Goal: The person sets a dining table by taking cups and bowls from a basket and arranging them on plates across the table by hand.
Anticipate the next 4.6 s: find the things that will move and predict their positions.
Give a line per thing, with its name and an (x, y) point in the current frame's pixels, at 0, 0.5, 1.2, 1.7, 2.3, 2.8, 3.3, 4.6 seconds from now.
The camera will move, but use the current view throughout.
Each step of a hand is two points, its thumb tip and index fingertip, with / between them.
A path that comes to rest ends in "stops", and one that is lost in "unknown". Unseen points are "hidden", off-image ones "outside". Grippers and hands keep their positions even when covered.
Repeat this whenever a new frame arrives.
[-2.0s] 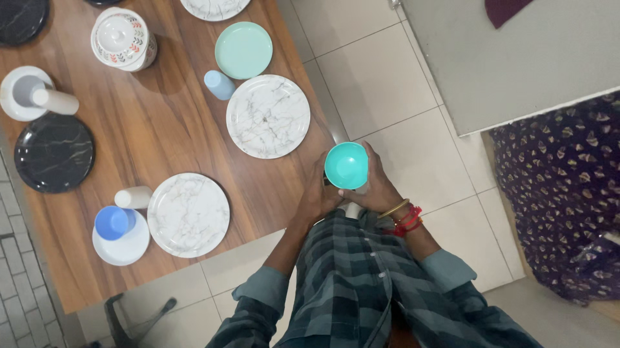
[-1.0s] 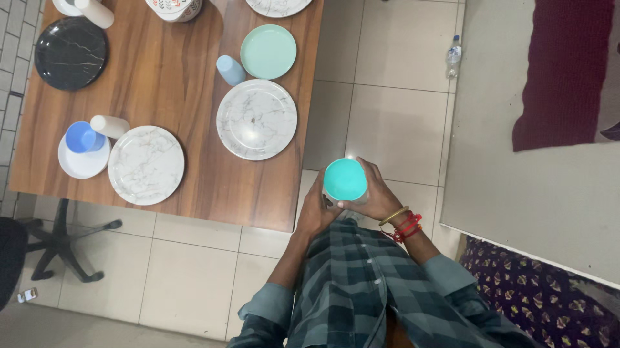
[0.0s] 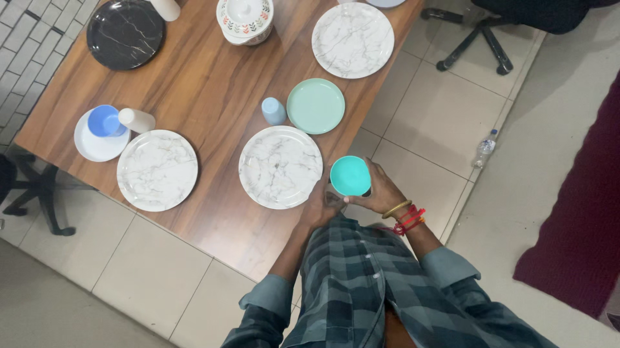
teal plastic bowl: (350, 177) (329, 133) (307, 110) stops
left hand: (347, 201)/(329, 163) (328, 152)/(316, 140) (308, 122)/(301, 127) (311, 123)/(302, 127) (314, 125)/(303, 125) (317, 129)/(298, 130) (325, 149)/(301, 147) (374, 212)/(337, 196)
right hand: (345, 201)/(364, 155) (332, 156)/(338, 108) (314, 127)/(313, 87) (313, 126)/(311, 86) (315, 128)/(314, 81) (323, 125)/(324, 87) (322, 148)/(314, 132) (370, 210)/(359, 198)

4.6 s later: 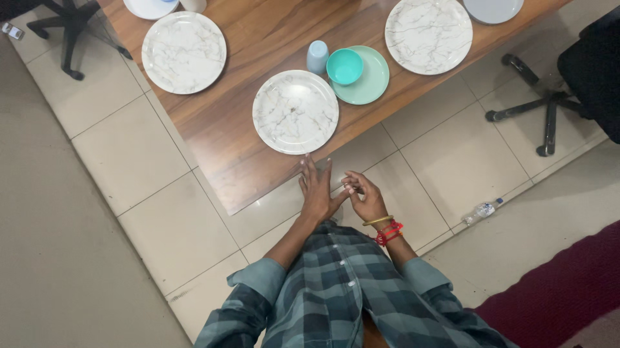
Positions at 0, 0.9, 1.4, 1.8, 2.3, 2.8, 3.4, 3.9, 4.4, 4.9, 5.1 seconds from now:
left hand: (352, 192)/(328, 160) (300, 204)/(286, 175) (252, 202)/(250, 180) (218, 199)/(212, 182) (181, 182)/(177, 166) (137, 157)/(136, 147) (105, 130)/(100, 129) (50, 106)/(49, 107) outside/(11, 87) outside outside
right hand: (350, 188)/(346, 172) (298, 202)/(289, 188) (256, 200)/(250, 188) (214, 197)/(205, 191) (185, 182)/(178, 171) (140, 155)/(130, 150) (99, 131)/(77, 121) (37, 104)/(18, 96) outside outside outside

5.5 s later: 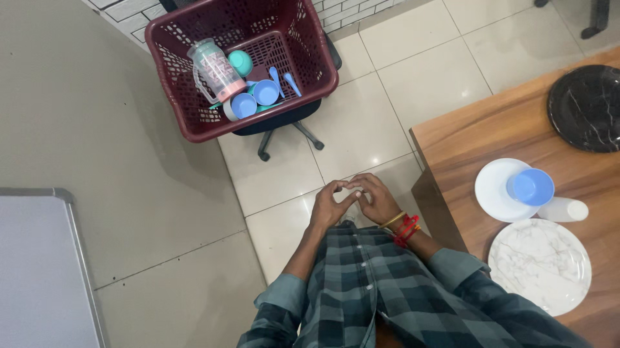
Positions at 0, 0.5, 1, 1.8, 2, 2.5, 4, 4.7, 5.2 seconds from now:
grey plastic bowl: (230, 110) (230, 110) (230, 110) hidden hidden hidden (455, 211) (524, 269) (556, 296)
left hand: (359, 195)/(348, 188) (327, 159)/(321, 157) (259, 111)/(258, 106) (237, 118)/(239, 114) (243, 116)/(239, 111) (250, 98)/(231, 92) (456, 229)/(502, 195) (543, 290)/(588, 260) (589, 321)/(619, 294)
right hand: (358, 193)/(349, 185) (327, 160)/(316, 150) (277, 119)/(277, 108) (308, 114)/(311, 108) (316, 117)/(320, 112) (318, 126)/(322, 119) (478, 215)/(489, 218) (555, 282)/(571, 288) (596, 319)/(608, 322)

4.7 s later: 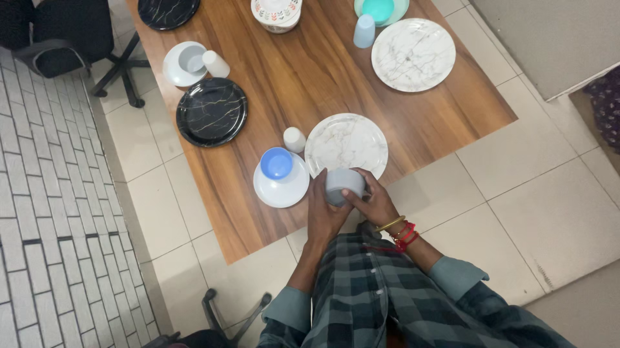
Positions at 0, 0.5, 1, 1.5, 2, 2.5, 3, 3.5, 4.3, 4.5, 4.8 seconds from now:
grey plastic bowl: (344, 187) (373, 145) (393, 125) (443, 93) (524, 52) (597, 14) outside outside outside outside outside
left hand: (353, 198)/(322, 168) (375, 162)/(349, 138) (383, 141)/(363, 126) (425, 107)/(404, 102) (491, 74)/(465, 74) (537, 40)/(521, 40) (533, 28)/(517, 35) outside/(518, 7) outside outside outside
right hand: (344, 192)/(351, 169) (372, 156)/(375, 137) (393, 142)/(399, 120) (437, 108)/(434, 95) (510, 66)/(496, 62) (572, 30)/(545, 36) (570, 6)/(547, 13) outside outside outside outside

